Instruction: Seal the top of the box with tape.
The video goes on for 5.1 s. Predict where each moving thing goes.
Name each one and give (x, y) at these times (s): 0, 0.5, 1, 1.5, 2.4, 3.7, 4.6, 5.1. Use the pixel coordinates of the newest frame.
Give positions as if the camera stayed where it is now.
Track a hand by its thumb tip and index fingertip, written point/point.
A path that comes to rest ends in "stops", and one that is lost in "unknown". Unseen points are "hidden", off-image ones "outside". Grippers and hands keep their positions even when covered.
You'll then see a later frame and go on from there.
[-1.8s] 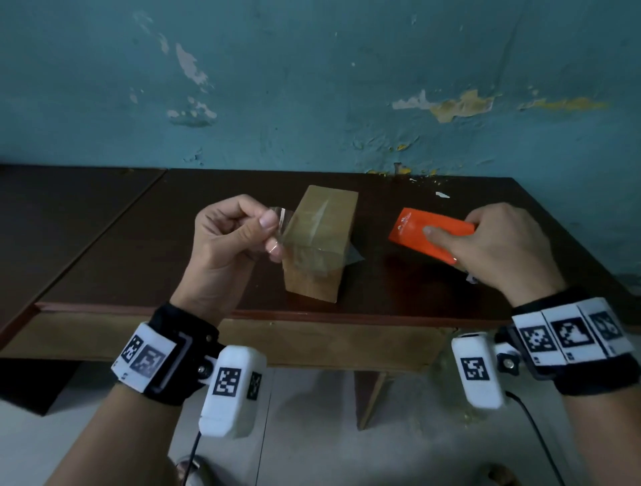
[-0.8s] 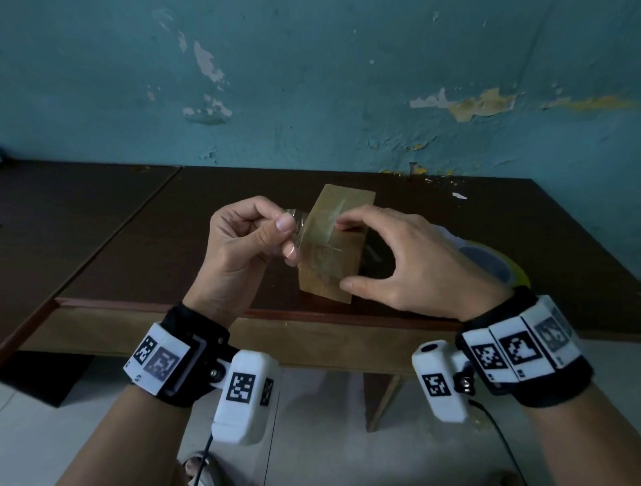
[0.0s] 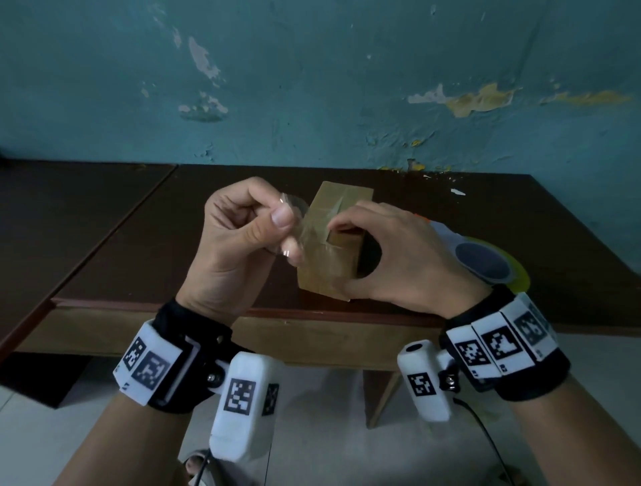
strip of clear tape: (316, 240) (324, 248) (298, 236) (320, 241) (326, 236) (323, 248) (327, 255) (326, 255)
left hand: (299, 207)/(289, 221) (293, 211)/(292, 225) (253, 194)/(250, 217) (275, 210)/(265, 227) (272, 211)/(266, 225) (278, 235)/(274, 244) (290, 250)/(291, 257) (290, 252)/(294, 253)
right hand: (329, 290)/(328, 237) (352, 284)/(321, 219) (375, 245)/(350, 199) (355, 243)/(366, 221) (371, 235)/(384, 208) (365, 247)/(378, 226) (359, 256)/(365, 246) (358, 256)/(366, 246)

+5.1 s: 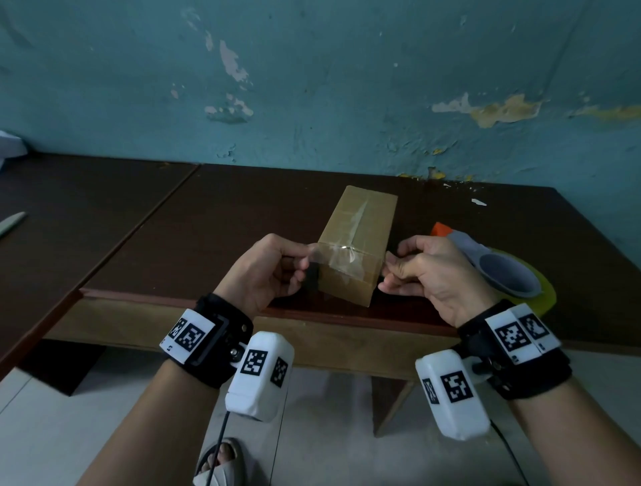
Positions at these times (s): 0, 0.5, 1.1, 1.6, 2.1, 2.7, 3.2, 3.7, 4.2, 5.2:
strip of clear tape: (350, 260) (349, 260) (347, 261) (349, 255) (360, 259) (361, 261) (362, 264) (362, 262) (363, 261) (355, 259)
left hand: (313, 255)/(318, 256) (314, 253)/(320, 261) (314, 265)/(307, 267) (299, 217)/(301, 208) (345, 227)/(359, 215) (352, 237)/(366, 233) (357, 245)/(368, 236) (356, 260)/(367, 234) (361, 270)/(368, 232) (325, 239)/(342, 224)
right hand: (381, 262)/(389, 253) (377, 262)/(383, 267) (375, 275)/(381, 270) (397, 240)/(397, 221) (386, 239)/(371, 228) (385, 239)/(373, 233) (384, 251)/(373, 234) (378, 260)/(376, 232) (378, 267)/(375, 232) (376, 262)/(375, 231)

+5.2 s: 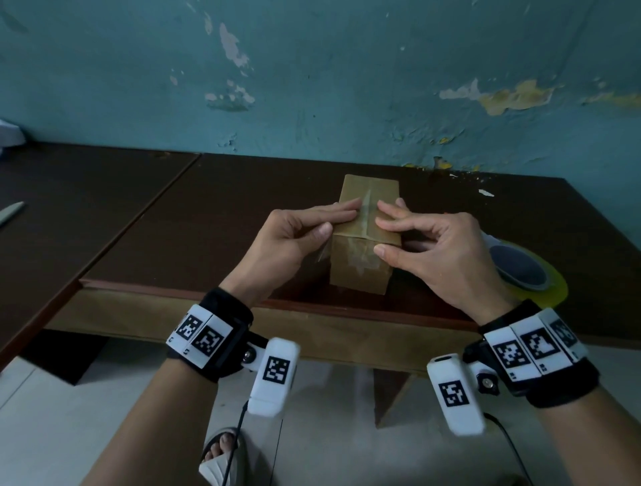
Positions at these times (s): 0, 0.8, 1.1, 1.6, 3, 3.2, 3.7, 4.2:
left hand: (328, 229)/(346, 214) (313, 265)/(347, 218) (325, 246)/(345, 216) (335, 255)/(346, 220) (360, 246)/(349, 217) stops
right hand: (381, 254)/(380, 221) (379, 259)/(380, 222) (379, 258)/(379, 222) (378, 258)/(380, 222) (409, 256)/(378, 222) (398, 255)/(380, 220) (392, 261)/(380, 220) (381, 262)/(379, 219)

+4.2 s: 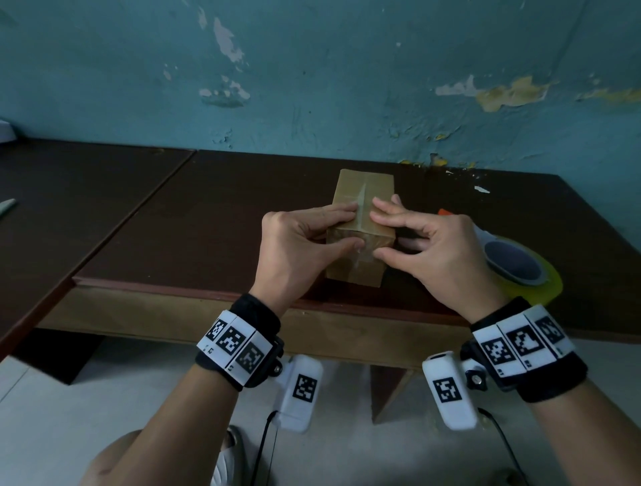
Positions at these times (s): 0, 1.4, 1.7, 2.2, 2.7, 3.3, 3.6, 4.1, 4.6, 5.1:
brown cardboard box: (362, 227) (357, 213) (348, 219) (345, 215) (359, 213) (369, 219) (362, 223) stops
orange tape dispenser with roll: (508, 260) (508, 260) (508, 260) (508, 260) (500, 257) (518, 170) (454, 183) (413, 188) hidden (449, 221)
strip of clear tape: (366, 246) (345, 245) hidden hidden hidden hidden hidden hidden hidden hidden
left hand: (354, 241)/(344, 214) (391, 259)/(340, 211) (323, 228)/(329, 207) (393, 249)/(351, 201) (339, 252)/(364, 202) (358, 214)/(360, 194) (317, 175)/(334, 175) (325, 206)/(345, 198) (333, 220)/(330, 220) (322, 220)/(322, 223)
right hand: (377, 258)/(375, 215) (386, 234)/(374, 211) (407, 218)/(410, 180) (457, 207)/(465, 186) (449, 293)/(503, 283) (531, 159)/(549, 215) (479, 189)/(475, 228) (466, 198)/(440, 218) (433, 233)/(432, 236) (427, 233)/(432, 240)

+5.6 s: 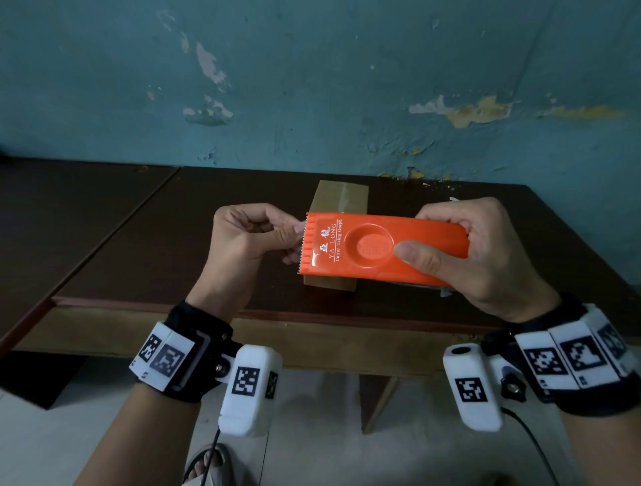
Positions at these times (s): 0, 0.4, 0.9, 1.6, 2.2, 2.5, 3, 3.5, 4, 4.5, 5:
orange tape dispenser with roll: (384, 250) (435, 255) (442, 254) (459, 251) (457, 251) (480, 251) (472, 259) (476, 244) (518, 237) (464, 247) (440, 259)
strip of clear tape: hidden (300, 237) (305, 242) (300, 239) (299, 239) (310, 239) (306, 242) (331, 240) (263, 228) (245, 224) (265, 228)
left hand: (309, 225)/(301, 233) (288, 221)/(278, 226) (278, 225)/(271, 231) (248, 220)/(242, 226) (244, 219)/(240, 226) (240, 220)/(235, 226) (242, 219)/(235, 230) (281, 223)/(263, 233) (214, 205)/(206, 212) (236, 204)/(229, 218) (261, 197)/(259, 211)
right hand: (395, 243)/(404, 252) (431, 240)/(442, 261) (439, 242)/(453, 260) (458, 243)/(471, 262) (460, 241)/(469, 263) (483, 237)/(504, 265) (466, 254)/(476, 265) (453, 229)/(501, 260) (498, 204)/(541, 244) (445, 223)/(480, 260) (407, 270)/(452, 265)

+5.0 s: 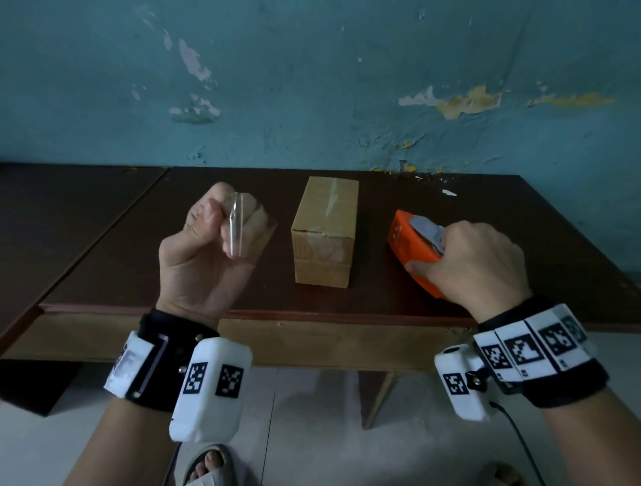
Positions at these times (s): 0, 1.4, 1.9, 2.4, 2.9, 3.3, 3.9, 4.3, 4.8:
strip of clear tape: (248, 226) (280, 231) (319, 230) (326, 231) (323, 232) (322, 237) (325, 244) stops
left hand: (243, 195)/(242, 209) (259, 191)/(266, 201) (264, 210)/(255, 226) (279, 210)/(268, 226) (275, 215)/(266, 228) (278, 226)/(271, 240) (289, 236)/(287, 250) (290, 234)/(290, 252) (291, 235)/(287, 257)
right hand: (400, 265)/(445, 258) (350, 245)/(359, 242) (375, 230)/(376, 230) (375, 224)/(376, 233) (369, 227)/(371, 235) (364, 233)/(369, 241) (356, 237)/(355, 247) (351, 237)/(348, 248) (353, 248)/(346, 259)

